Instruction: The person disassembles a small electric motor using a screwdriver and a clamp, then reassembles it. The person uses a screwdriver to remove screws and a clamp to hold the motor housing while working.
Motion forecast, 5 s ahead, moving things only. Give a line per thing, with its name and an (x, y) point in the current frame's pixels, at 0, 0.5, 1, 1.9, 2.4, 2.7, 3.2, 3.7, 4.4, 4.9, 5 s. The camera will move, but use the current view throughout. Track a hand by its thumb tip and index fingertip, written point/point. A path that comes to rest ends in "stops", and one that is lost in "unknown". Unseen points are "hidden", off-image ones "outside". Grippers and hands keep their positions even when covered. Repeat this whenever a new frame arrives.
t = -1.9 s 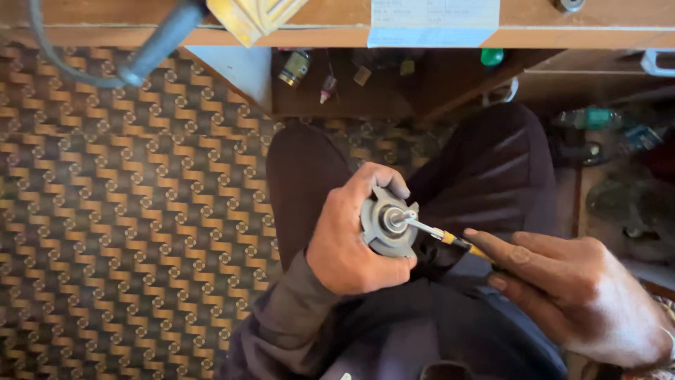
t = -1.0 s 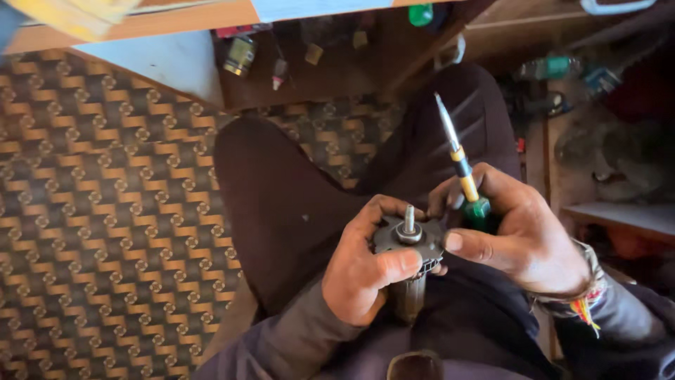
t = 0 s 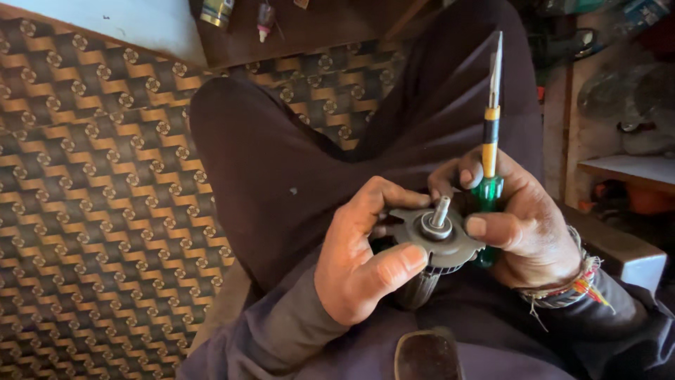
motor armature with round end plate: (429, 256) (415, 237) (407, 234) (397, 233) (394, 230) (399, 249) (404, 252) (421, 268) (402, 265) (260, 241) (261, 239)
green-handled screwdriver: (489, 153) (511, 148) (498, 144) (460, 141) (461, 134) (493, 161) (506, 154) (542, 116) outside hidden hidden
left hand: (420, 254)/(427, 210) (378, 224)/(417, 175) (369, 216)/(406, 178) (348, 187)/(396, 172) (337, 184)/(391, 170) (372, 215)/(405, 188) (386, 236)/(416, 208) (403, 261)/(430, 226) (377, 256)/(414, 202) (220, 232)/(226, 169) (217, 217)/(220, 166)
right hand: (469, 228)/(469, 180) (470, 228)/(480, 173) (463, 214)/(471, 161) (437, 188)/(441, 158) (423, 197)/(441, 156) (433, 235)/(463, 182) (473, 215)/(475, 179) (524, 178)/(523, 101) outside unknown

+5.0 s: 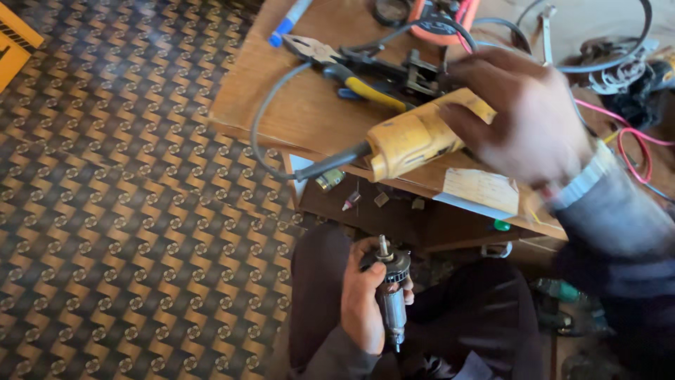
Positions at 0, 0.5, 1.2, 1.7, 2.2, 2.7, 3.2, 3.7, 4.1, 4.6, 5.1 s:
motor armature with round end plate: (391, 292) (394, 297) (440, 305) (444, 313) (438, 311) (435, 313) (433, 309) (435, 308) (435, 311) stops
black bearing puller clamp: (424, 74) (428, 87) (532, 274) (503, 281) (488, 281) (488, 281) (481, 273) (476, 271) (479, 276) (480, 293) (481, 294)
left hand: (379, 268)/(382, 244) (385, 266)/(387, 252) (448, 322)/(439, 271) (452, 332)/(449, 283) (454, 333)/(448, 284) (466, 333)/(443, 281) (469, 336)/(436, 277) (464, 330)/(431, 276) (465, 330)/(437, 280) (466, 342)/(444, 294) (459, 335)/(443, 304)
right hand: (449, 116)/(457, 78) (418, 60)/(424, 44) (582, 274)/(553, 269) (535, 286)/(517, 280) (511, 275)/(500, 276) (524, 274)/(501, 280) (516, 271)/(492, 275) (506, 266)/(485, 268) (510, 277)/(478, 277) (520, 293)/(475, 285) (524, 294)/(475, 289)

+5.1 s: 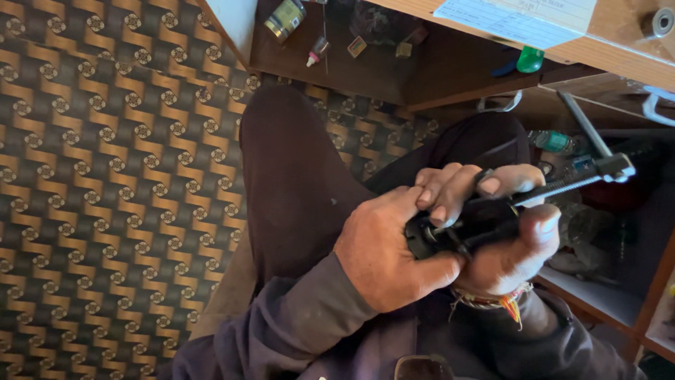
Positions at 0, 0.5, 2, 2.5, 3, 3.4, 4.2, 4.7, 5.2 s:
black bearing puller clamp: (496, 216) (497, 216) (507, 239) (508, 229) (499, 229) (501, 236) (509, 233) stops
left hand: (454, 264)/(434, 221) (455, 260)/(444, 223) (453, 271)/(446, 233) (450, 274)/(447, 226) (451, 267)/(444, 223) (450, 271)/(448, 221) (451, 275)/(450, 228) (454, 270)/(449, 230) (451, 269)/(447, 221)
right hand: (563, 216)/(485, 206) (580, 235)/(483, 194) (529, 215)/(513, 206) (572, 243)/(532, 198) (547, 271)/(520, 209) (559, 271)/(518, 207) (570, 252)/(526, 196) (546, 240)/(520, 207) (544, 240)/(516, 208)

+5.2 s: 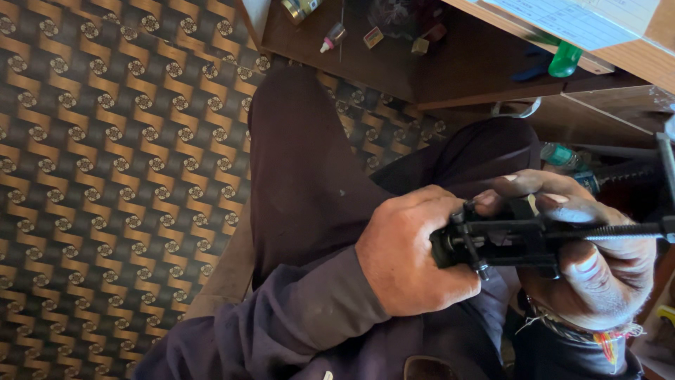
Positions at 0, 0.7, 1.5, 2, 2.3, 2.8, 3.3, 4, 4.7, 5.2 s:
motor armature with round end plate: (443, 248) (442, 243) (440, 253) (439, 261) (412, 273) (355, 247) (347, 249) (338, 248) (546, 314) (628, 292)
black bearing puller clamp: (534, 236) (530, 228) (538, 236) (564, 254) (592, 301) outside outside outside stops
left hand: (471, 272)/(469, 223) (475, 264)/(470, 218) (468, 265)/(462, 227) (467, 274)/(477, 228) (429, 257)/(416, 218) (361, 232)/(367, 221) (372, 246)/(358, 232) (358, 251)/(348, 236) outside/(654, 332) outside
right hand: (576, 248)/(548, 213) (569, 243)/(542, 207) (562, 258)/(519, 214) (591, 295)/(538, 191) (536, 342)/(516, 244) outside outside outside (489, 322)/(497, 270) (502, 307)/(508, 271)

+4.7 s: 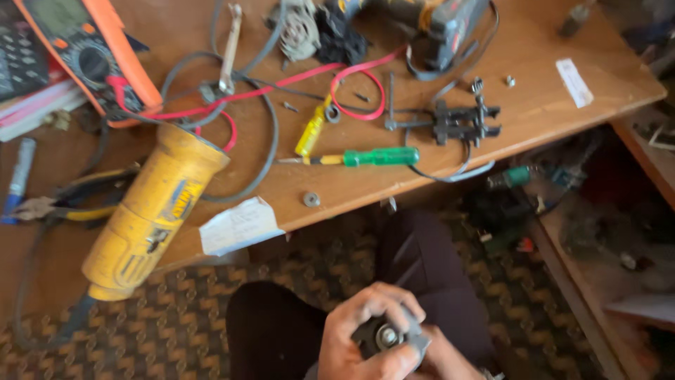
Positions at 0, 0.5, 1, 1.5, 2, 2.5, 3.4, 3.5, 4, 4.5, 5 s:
motor armature with round end plate: (388, 338) (437, 287) (434, 282) (431, 277) (429, 272) (408, 286) (367, 295) (367, 296) (371, 297) (364, 299) (367, 294)
left hand: (407, 350)/(401, 326) (414, 278)/(436, 240) (508, 238)/(493, 205) unknown
right hand: (403, 356)/(394, 309) (413, 336)/(409, 303) (491, 317)/(491, 294) (482, 316)/(485, 288) (399, 311)/(397, 282) (391, 326)/(386, 285) (383, 298)/(377, 299) (382, 297)/(376, 299) (379, 300)/(375, 304) (382, 293)/(379, 289) (381, 302)/(371, 295)

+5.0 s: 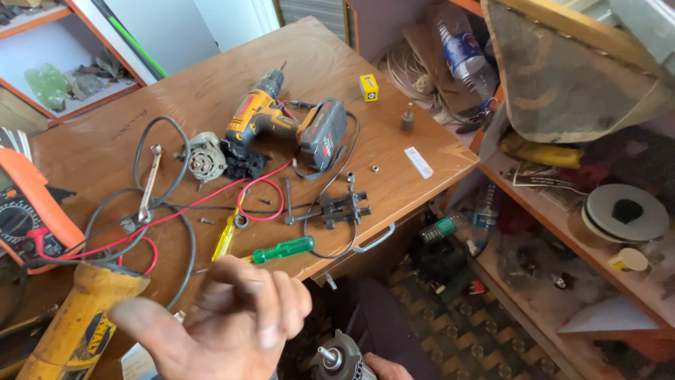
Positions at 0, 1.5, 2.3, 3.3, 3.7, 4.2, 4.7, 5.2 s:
motor armature with round end plate: (346, 364) (336, 359) (348, 362) (349, 361) (348, 366) (350, 351) (350, 349) (347, 362)
left hand: (139, 317)/(264, 280) (323, 360)/(318, 351) (328, 364)/(327, 343) (332, 357)/(331, 337) (322, 357)/(326, 335) (315, 329)/(309, 306) (314, 327)/(308, 308) (309, 341)/(303, 320)
right hand: (361, 369)/(351, 364) (367, 361)/(357, 361) (366, 360)/(357, 360) (366, 365)/(356, 365) (368, 368)/(357, 364) outside/(355, 359) outside/(355, 364) outside/(358, 369)

